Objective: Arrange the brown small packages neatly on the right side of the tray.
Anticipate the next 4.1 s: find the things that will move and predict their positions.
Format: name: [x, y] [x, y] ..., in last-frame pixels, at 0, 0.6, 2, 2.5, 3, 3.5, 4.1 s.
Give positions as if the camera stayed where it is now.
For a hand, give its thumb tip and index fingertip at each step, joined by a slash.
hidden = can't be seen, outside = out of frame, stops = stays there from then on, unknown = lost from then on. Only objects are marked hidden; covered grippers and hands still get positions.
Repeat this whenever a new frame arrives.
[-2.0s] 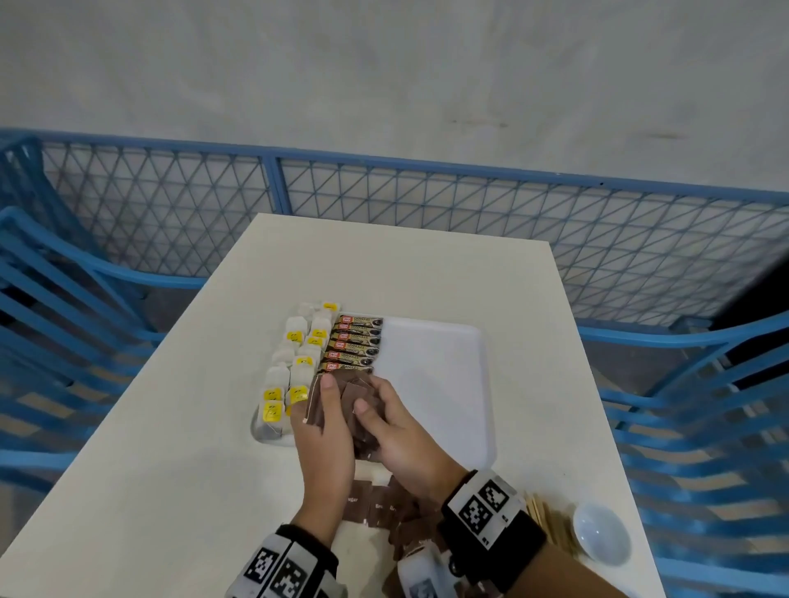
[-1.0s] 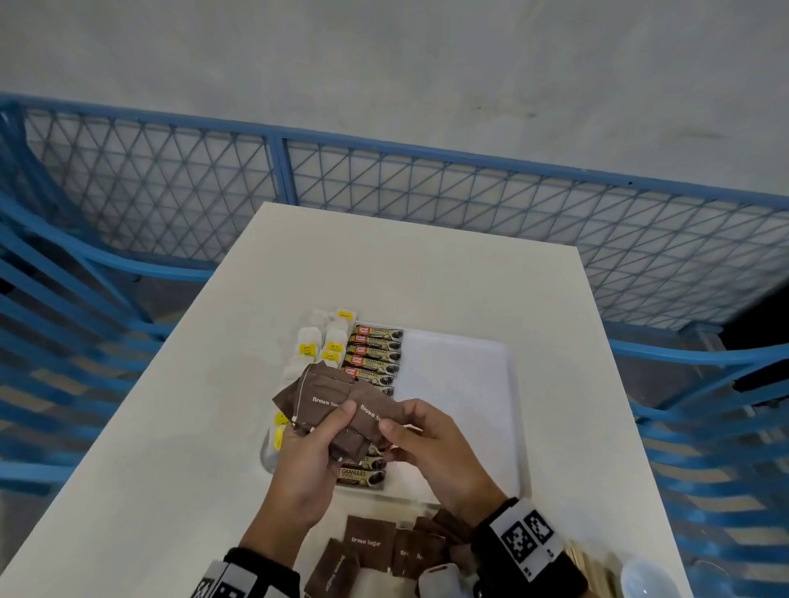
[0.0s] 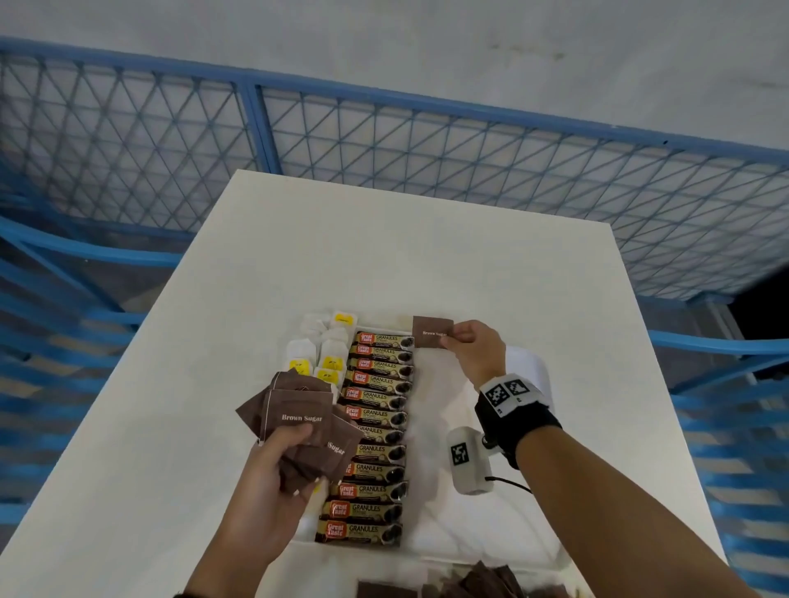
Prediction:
bunch of brown sugar packets: [300, 425] [316, 430] [318, 449] [330, 448] [310, 460] [290, 468] [297, 468]
brown sugar packet: hidden [328, 416] [471, 339] stops
brown sugar packet: hidden hidden [363, 459] [379, 455] [373, 459] [443, 357] [434, 340]
left hand: [310, 426]/[323, 403] [343, 428]/[339, 406] [348, 450]/[342, 421] [360, 445]/[356, 422] [351, 466]/[347, 441] [316, 470]/[319, 441] [329, 473]/[320, 436]
right hand: [443, 338]/[450, 333] [410, 342]/[413, 343] [480, 347]/[488, 347] [451, 370]/[455, 376] [380, 486]/[378, 474] [453, 376]/[458, 369] [440, 351]/[450, 350]

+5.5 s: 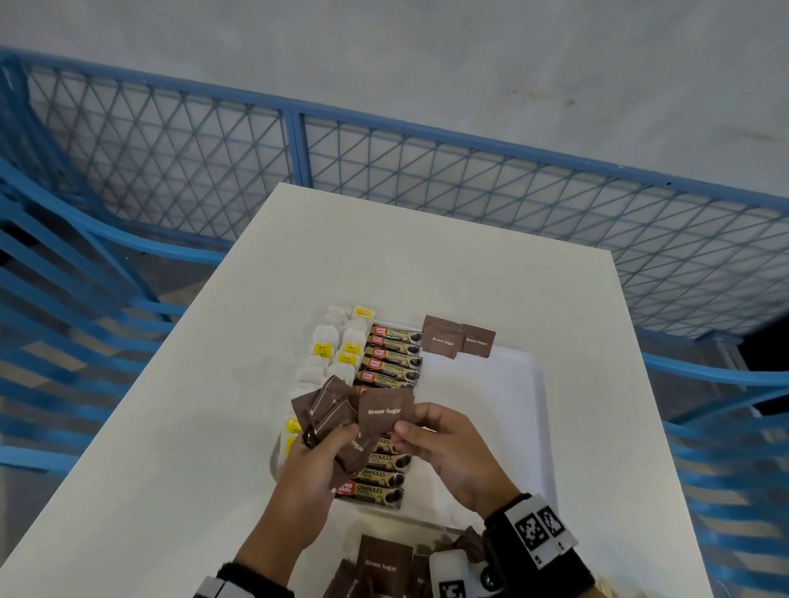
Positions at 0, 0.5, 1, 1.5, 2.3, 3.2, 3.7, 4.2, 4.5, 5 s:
bunch of brown sugar packets: [333, 419] [336, 417] [347, 416] [349, 417] [337, 426] [329, 418] [336, 415] [341, 420] [343, 427] [353, 432]
brown sugar packet: [385, 409] [481, 353] [477, 346] stops
brown sugar packet: hidden hidden hidden hidden [381, 427] [443, 346] stops
brown sugar packet: hidden hidden hidden hidden hidden [345, 400] [354, 399] [365, 405] [389, 412] [413, 419]
left hand: [358, 429]/[360, 410] [360, 425]/[359, 404] [369, 428]/[369, 409] [373, 425]/[371, 406] [363, 427]/[364, 410] [342, 413]/[342, 401] [350, 416]/[348, 398] [360, 422]/[356, 403] [370, 427]/[368, 414] [383, 434]/[379, 419]
right hand: [397, 429]/[392, 420] [488, 368]/[494, 363] [482, 356]/[489, 354] [484, 354]/[488, 349] [395, 441]/[399, 436] [453, 361]/[459, 357] [450, 353]/[456, 354] [403, 381]/[399, 397] [386, 432]/[391, 426] [425, 432]/[419, 425]

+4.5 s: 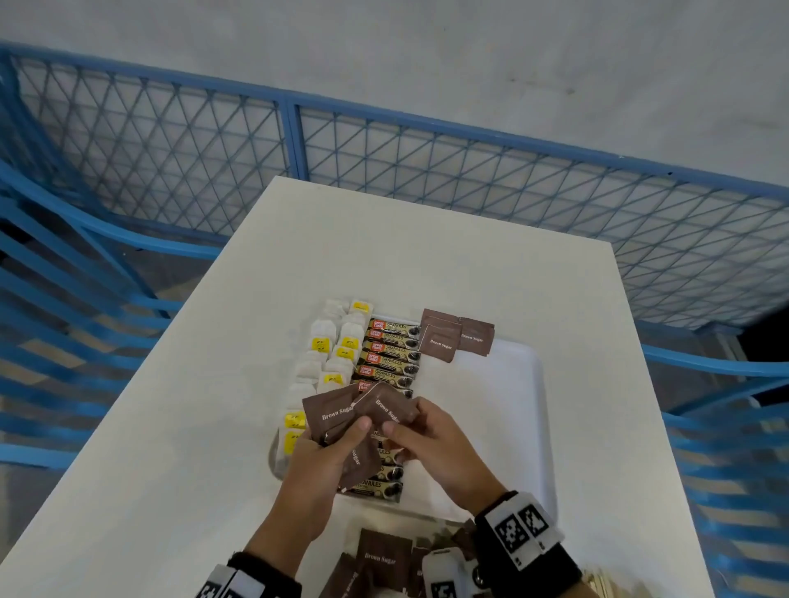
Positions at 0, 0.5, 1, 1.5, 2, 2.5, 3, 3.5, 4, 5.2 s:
bunch of brown sugar packets: [340, 422] [351, 427] [343, 424] [347, 416] [342, 414] [329, 432] [319, 430] [332, 426] [348, 433] [361, 435]
brown sugar packet: [387, 407] [411, 414] [481, 347] [477, 345] [477, 345] [477, 345] [477, 345] [477, 345] [477, 345] hidden
brown sugar packet: hidden hidden hidden [378, 427] [388, 419] [433, 385] [441, 349] stops
brown sugar packet: hidden hidden hidden hidden hidden [316, 412] [306, 410] [325, 407] [352, 415] [477, 348]
left hand: [368, 422]/[365, 409] [381, 429]/[377, 414] [359, 425]/[359, 411] [366, 423]/[369, 403] [373, 419]/[372, 400] [340, 410]/[349, 405] [330, 410]/[339, 401] [347, 415]/[350, 404] [367, 425]/[370, 412] [373, 433]/[372, 418]
right hand: [384, 427]/[389, 421] [424, 427]/[417, 420] [489, 358]/[492, 360] [487, 349]/[498, 351] [383, 434]/[394, 447] [439, 400]/[437, 389] [443, 359]/[453, 357] [442, 354]/[465, 351] [375, 415]/[375, 416] [489, 353]/[494, 355]

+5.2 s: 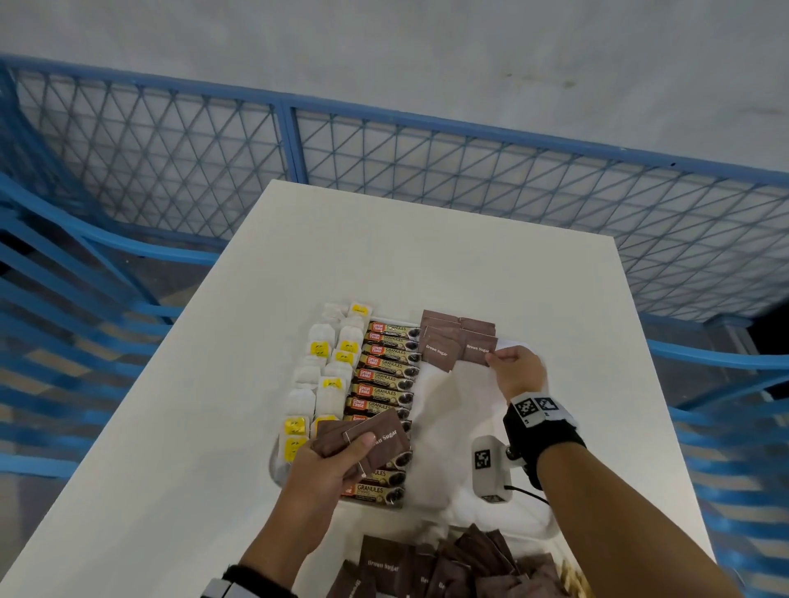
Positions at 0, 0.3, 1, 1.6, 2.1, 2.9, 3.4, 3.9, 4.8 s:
brown sugar packet: [385, 435] [387, 433] [402, 433] [482, 358] [475, 355] [476, 353] [476, 353] hidden hidden
brown sugar packet: hidden hidden hidden hidden hidden [394, 433] [481, 371] [478, 360] [474, 365]
brown sugar packet: hidden hidden hidden hidden hidden hidden [421, 387] [439, 356] [437, 359]
left hand: [372, 438]/[371, 423] [374, 435]/[371, 420] [366, 446]/[374, 429] [372, 440]/[372, 420] [371, 434]/[370, 415] [373, 425]/[386, 422] [415, 390]/[417, 377] [431, 362]/[428, 357] [430, 498]/[434, 495]
right hand: [490, 354]/[495, 355] [483, 350]/[489, 352] [417, 444]/[417, 438] [492, 370]/[494, 368] [483, 362]/[495, 361] [398, 441]/[403, 434] [486, 385]/[493, 384] [485, 369]/[493, 368] [487, 461]/[490, 466]

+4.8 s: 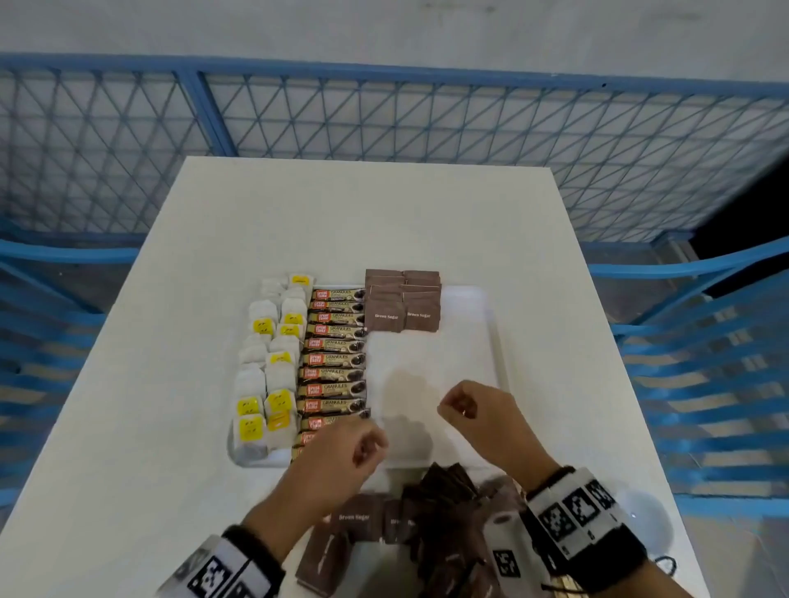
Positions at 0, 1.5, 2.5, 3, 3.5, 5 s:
handful of brown sugar packets: hidden [412, 480] [511, 511] [628, 512] [672, 550] [376, 515]
pile of brown sugar packets: [454, 528] [454, 528] [454, 528] [454, 528] [454, 528] [467, 557]
left hand: [387, 448]/[390, 444] [409, 495]/[396, 459] [368, 546]/[366, 526] [359, 537]/[353, 504] [415, 510]/[403, 476] [402, 520]/[407, 458]
right hand: [439, 404]/[442, 408] [426, 496]/[422, 459] [516, 498]/[486, 462] [658, 507]/[623, 465] [703, 539]/[669, 507] [543, 574]/[527, 557]

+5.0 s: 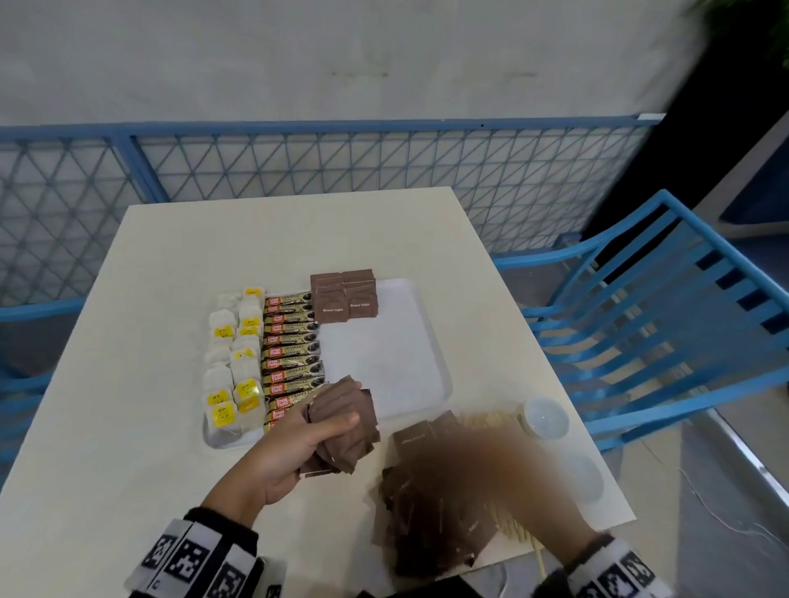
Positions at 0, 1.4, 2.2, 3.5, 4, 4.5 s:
handful of brown sugar packets: [341, 425] [344, 412] [355, 417] [208, 409] [237, 389] [262, 376]
pile of brown sugar packets: [434, 506] [432, 500] [422, 464] stops
brown sugar packet: hidden hidden hidden hidden [250, 397] [280, 382]
left hand: [361, 420]/[360, 384] [361, 406]/[354, 376] [378, 408]/[359, 372] [226, 398]/[218, 376] [252, 378]/[247, 358] [281, 361]/[278, 345]
right hand: [474, 451]/[461, 441] [478, 559]/[416, 472] [389, 415]/[394, 397] [334, 322]/[341, 319] [340, 319]/[351, 299] [285, 360]/[293, 358]

